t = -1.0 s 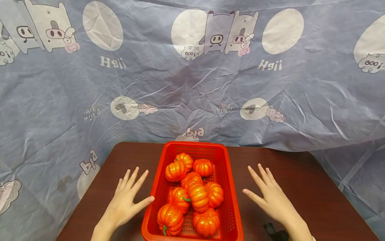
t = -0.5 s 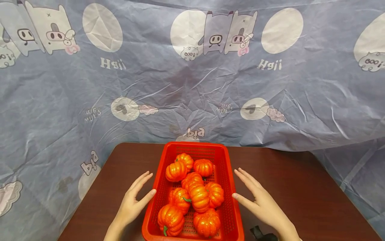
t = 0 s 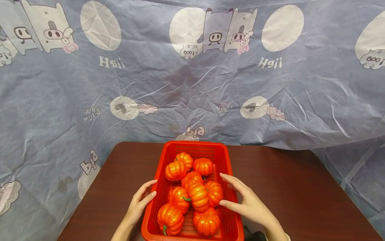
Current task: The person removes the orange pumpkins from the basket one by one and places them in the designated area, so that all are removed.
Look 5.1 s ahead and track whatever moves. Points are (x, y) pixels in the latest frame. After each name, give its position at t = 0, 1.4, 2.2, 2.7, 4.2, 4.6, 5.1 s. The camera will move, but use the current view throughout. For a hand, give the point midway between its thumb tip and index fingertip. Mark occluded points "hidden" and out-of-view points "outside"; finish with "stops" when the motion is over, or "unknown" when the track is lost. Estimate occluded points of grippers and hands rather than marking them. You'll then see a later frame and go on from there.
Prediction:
small orange pumpkin: (199, 196) (199, 196) (215, 189) (237, 175) (246, 175) stops
right hand: (225, 189) (205, 195) (225, 188) (249, 176) (256, 178) (256, 177) (261, 169)

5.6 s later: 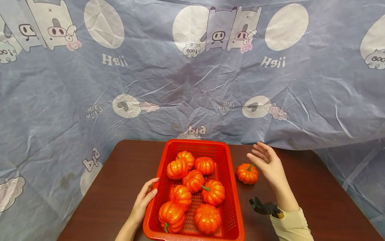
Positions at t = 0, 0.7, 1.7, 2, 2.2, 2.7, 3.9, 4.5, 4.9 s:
small orange pumpkin: (177, 169) (177, 169) (177, 169) (177, 170) (177, 170) (179, 169) (224, 145) (258, 154) (269, 163)
right hand: (257, 149) (209, 140) (188, 157) (186, 162) (185, 163) (187, 165) (236, 146) (268, 156) (280, 166)

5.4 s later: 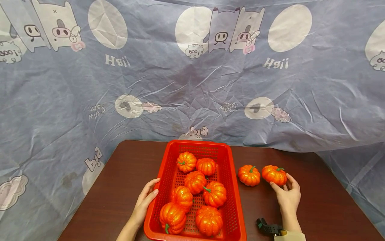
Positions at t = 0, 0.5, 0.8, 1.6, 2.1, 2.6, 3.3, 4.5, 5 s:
right hand: (285, 179) (282, 182) (283, 181) (286, 156) (265, 138) (238, 130) (206, 139) (194, 157) (192, 162)

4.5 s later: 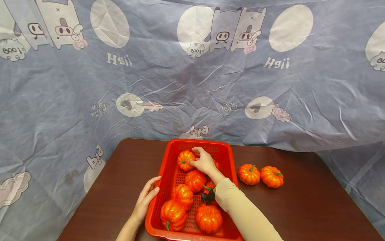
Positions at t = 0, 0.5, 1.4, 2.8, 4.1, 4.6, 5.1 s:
small orange pumpkin: (187, 161) (184, 163) (184, 164) (215, 136) (293, 160) (300, 175) (297, 180)
right hand: (194, 156) (192, 161) (190, 164) (226, 137) (304, 165) (309, 179) (306, 184)

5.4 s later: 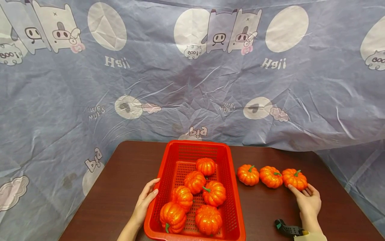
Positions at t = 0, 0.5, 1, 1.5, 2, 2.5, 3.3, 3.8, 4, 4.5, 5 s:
right hand: (306, 184) (309, 181) (303, 161) (279, 148) (251, 144) (225, 149) (202, 166) (201, 174) (201, 176) (201, 181) (199, 181)

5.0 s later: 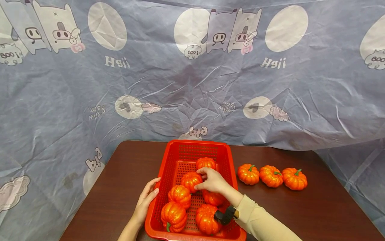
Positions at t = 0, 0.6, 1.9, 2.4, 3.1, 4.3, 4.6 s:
small orange pumpkin: (192, 182) (191, 181) (193, 183) (194, 178) (203, 162) (266, 184) (265, 187)
right hand: (200, 181) (200, 180) (200, 181) (202, 176) (217, 160) (278, 177) (275, 178)

